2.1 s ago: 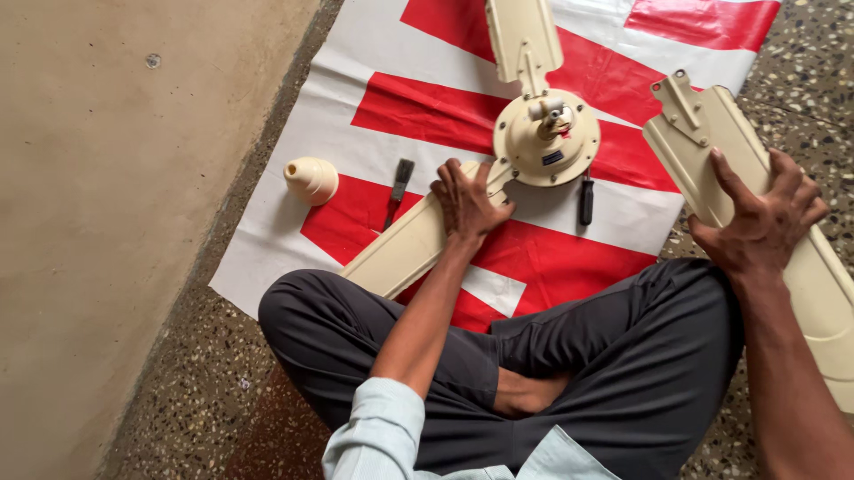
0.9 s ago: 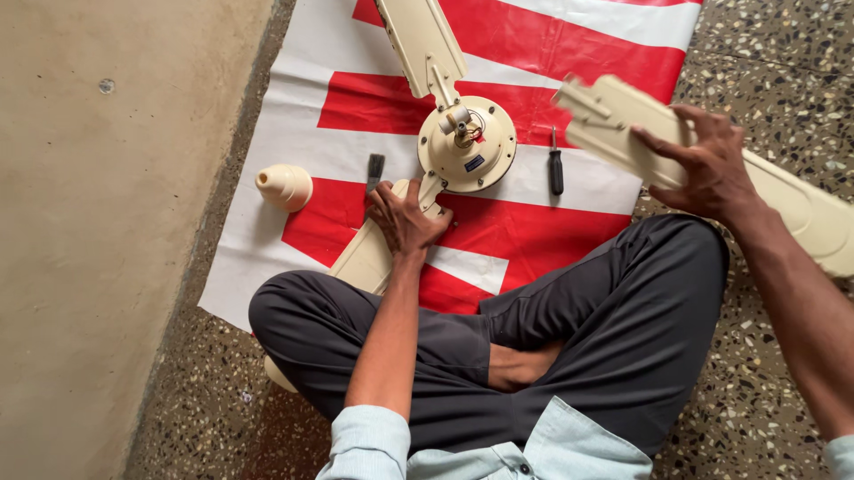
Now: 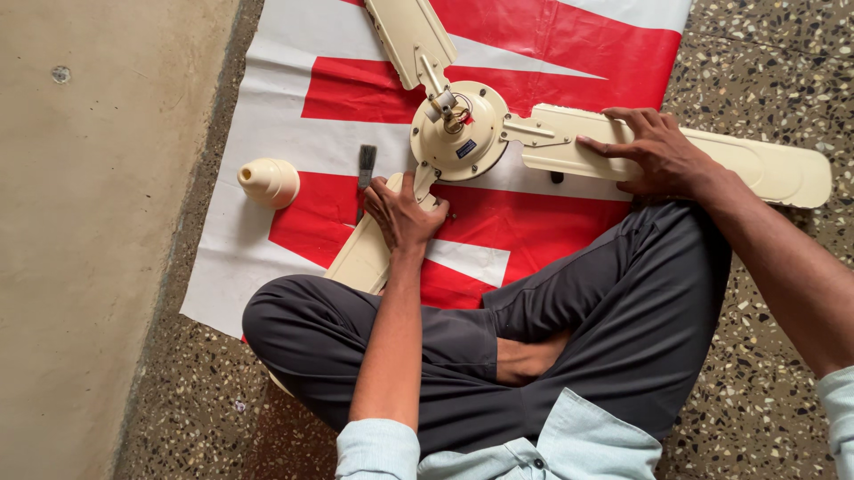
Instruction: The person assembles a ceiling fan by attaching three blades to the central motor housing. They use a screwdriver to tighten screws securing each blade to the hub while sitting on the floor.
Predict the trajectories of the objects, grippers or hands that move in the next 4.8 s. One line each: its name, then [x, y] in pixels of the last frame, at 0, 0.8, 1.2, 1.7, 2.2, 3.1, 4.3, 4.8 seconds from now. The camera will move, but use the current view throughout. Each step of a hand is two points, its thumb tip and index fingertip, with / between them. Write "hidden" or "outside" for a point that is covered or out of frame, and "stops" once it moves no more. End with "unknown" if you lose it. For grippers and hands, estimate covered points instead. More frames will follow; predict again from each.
loose cream fan blade: [674, 157] [712, 133] [713, 127] [672, 106] [675, 117] [690, 150] [651, 151] [613, 144]
black-handled screwdriver: [556, 176] [556, 176] [581, 141] [337, 154] [350, 163] stops
small metal screw: hidden [450, 217] [450, 217] [450, 217] [450, 217] hidden hidden [402, 161]
small metal screw: hidden [457, 218] [457, 218] [457, 218] [457, 218] hidden hidden [400, 160]
left hand: [441, 205]/[412, 174] [544, 190]/[523, 193] [567, 169]/[549, 166] [348, 165]/[335, 171] [422, 187]/[414, 177] [458, 219]/[460, 223] [454, 173]/[448, 166] [394, 158]/[392, 157]
right hand: [623, 191]/[581, 150] [666, 142]/[682, 83] [655, 151]/[667, 93] [667, 149]/[657, 103] [669, 154]/[654, 113] [658, 169]/[639, 128] [624, 193]/[581, 154] [599, 190]/[569, 135]

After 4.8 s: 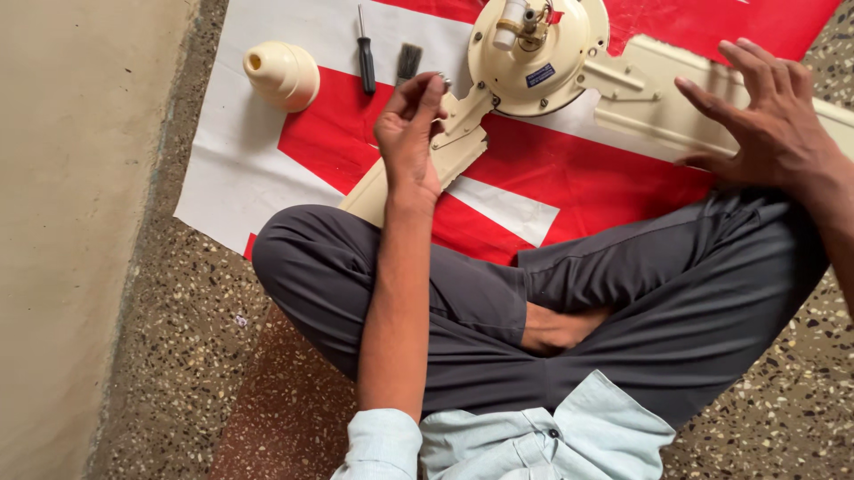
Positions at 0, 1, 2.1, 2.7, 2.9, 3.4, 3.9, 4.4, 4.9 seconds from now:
loose cream fan blade: [741, 117] [739, 146] [739, 146] [771, 145] [811, 111] [795, 104] [787, 109] [778, 122] [771, 129]
cream fan motor with two attached blades: [538, 49] [538, 49] [538, 49] [538, 49] [538, 49] [557, 61] [556, 56] [558, 60] [556, 63]
small metal screw: [443, 81] hidden hidden [382, 63] stops
small metal screw: [447, 85] [544, 130] hidden hidden hidden hidden hidden hidden hidden
left hand: [439, 83]/[435, 78] [533, 131]/[529, 123] [413, 37]/[409, 37] [495, 81]/[489, 69] [517, 83]/[519, 80] [587, 98]/[599, 58] [601, 73]/[611, 30] [621, 92]/[617, 38] [612, 94]/[616, 45]
right hand: [683, 164]/[676, 86] [602, 145]/[558, 138] [580, 174]/[573, 165] [670, 141]/[654, 179] [725, 125]/[702, 170] [694, 116]/[671, 145] [693, 124]/[670, 151] [686, 134]/[666, 160] [678, 134]/[660, 163]

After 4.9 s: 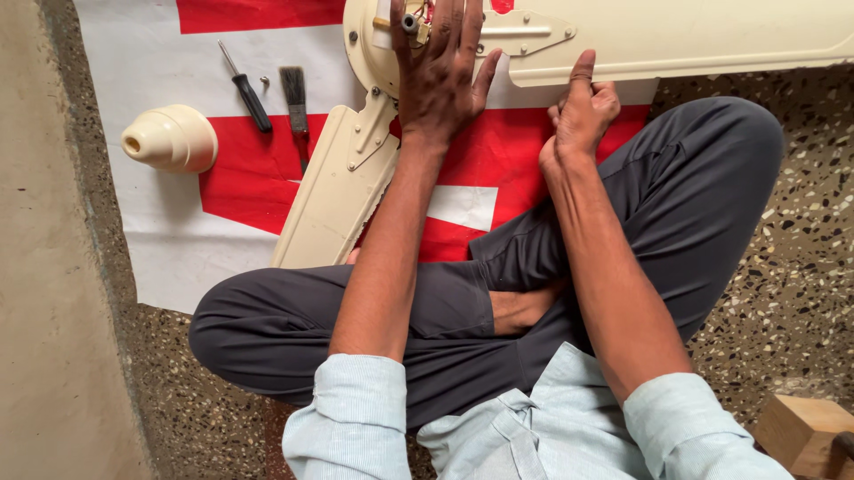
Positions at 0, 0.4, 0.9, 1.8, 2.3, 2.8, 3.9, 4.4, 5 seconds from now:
loose cream fan blade: [681, 33] [678, 37] [676, 38] [675, 42] [678, 43] [676, 43] [679, 34] [661, 32] [650, 37]
left hand: [496, 44]/outside [498, 46]/outside [489, 43]/[474, 3] [488, 47]/[483, 2] [487, 47]/[483, 8] [492, 57]/[519, 20] [485, 111]/[497, 50] [498, 48]/[520, 33] [500, 34]/[530, 38]

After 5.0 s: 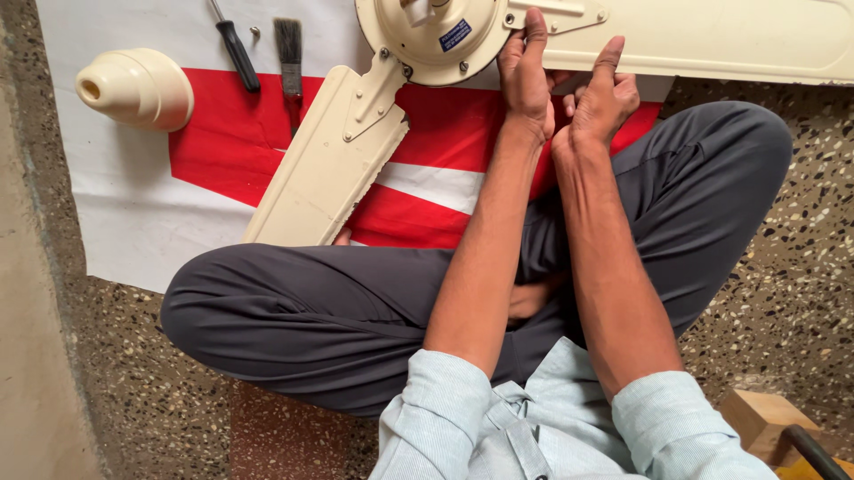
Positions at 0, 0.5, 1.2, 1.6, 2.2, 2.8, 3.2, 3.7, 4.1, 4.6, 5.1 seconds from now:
loose cream fan blade: [701, 35] [696, 35] [695, 37] [692, 39] [693, 39] [694, 36] [696, 37] [696, 39] [705, 41] [709, 36] [731, 30]
right hand: [622, 40]/[602, 78] [620, 38]/[602, 77] [618, 41]/[600, 79] [619, 39]/[600, 75] [618, 41]/[601, 76] [615, 37]/[600, 69] [617, 40]/[602, 71] [616, 40]/[601, 72] [595, 53]/[591, 75] [598, 120]/[604, 84] [615, 45]/[624, 43]

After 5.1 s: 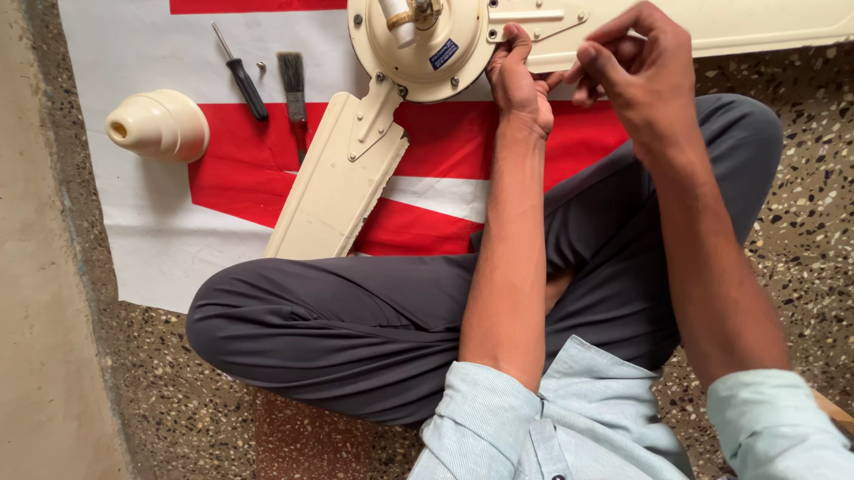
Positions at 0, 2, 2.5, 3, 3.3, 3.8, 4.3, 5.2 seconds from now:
loose cream fan blade: [707, 23] [695, 22] [701, 17] [699, 8] outside outside outside outside
left hand: [518, 26]/[529, 22] [513, 26]/[525, 19] [518, 26]/[520, 15] [526, 29]/[521, 13] [527, 26]/[518, 4] [519, 17]/outside stops

